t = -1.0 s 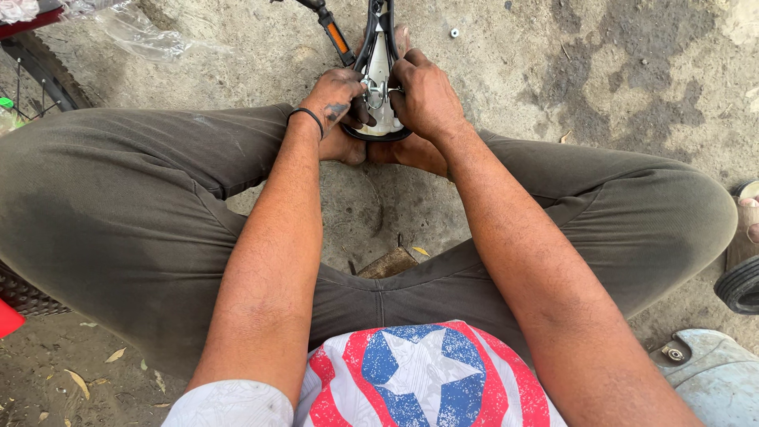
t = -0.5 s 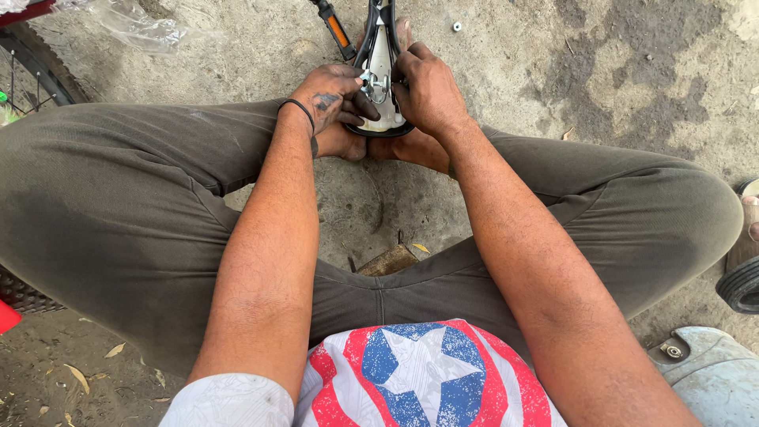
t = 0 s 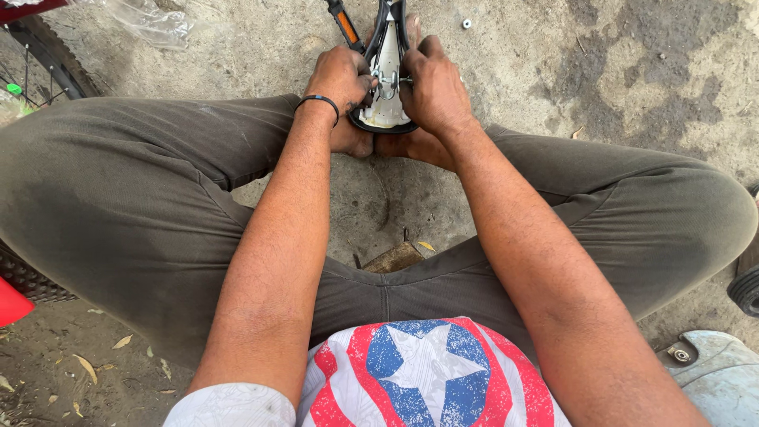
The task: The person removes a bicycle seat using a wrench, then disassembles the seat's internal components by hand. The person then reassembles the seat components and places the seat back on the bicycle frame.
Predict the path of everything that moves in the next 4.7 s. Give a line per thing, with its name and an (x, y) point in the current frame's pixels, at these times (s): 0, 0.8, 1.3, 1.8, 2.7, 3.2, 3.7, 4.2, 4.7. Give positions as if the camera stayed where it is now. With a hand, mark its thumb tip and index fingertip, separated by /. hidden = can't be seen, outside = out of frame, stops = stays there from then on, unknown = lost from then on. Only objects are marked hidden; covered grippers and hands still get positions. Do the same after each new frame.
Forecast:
left hand: (374, 83)/(368, 80) (382, 85)/(366, 65) (384, 81)/(365, 64) (387, 85)/(368, 62) (385, 87)/(366, 74) (383, 87)/(365, 74) (384, 80)/(366, 77) (392, 76)/(369, 77) (397, 79)/(373, 73)

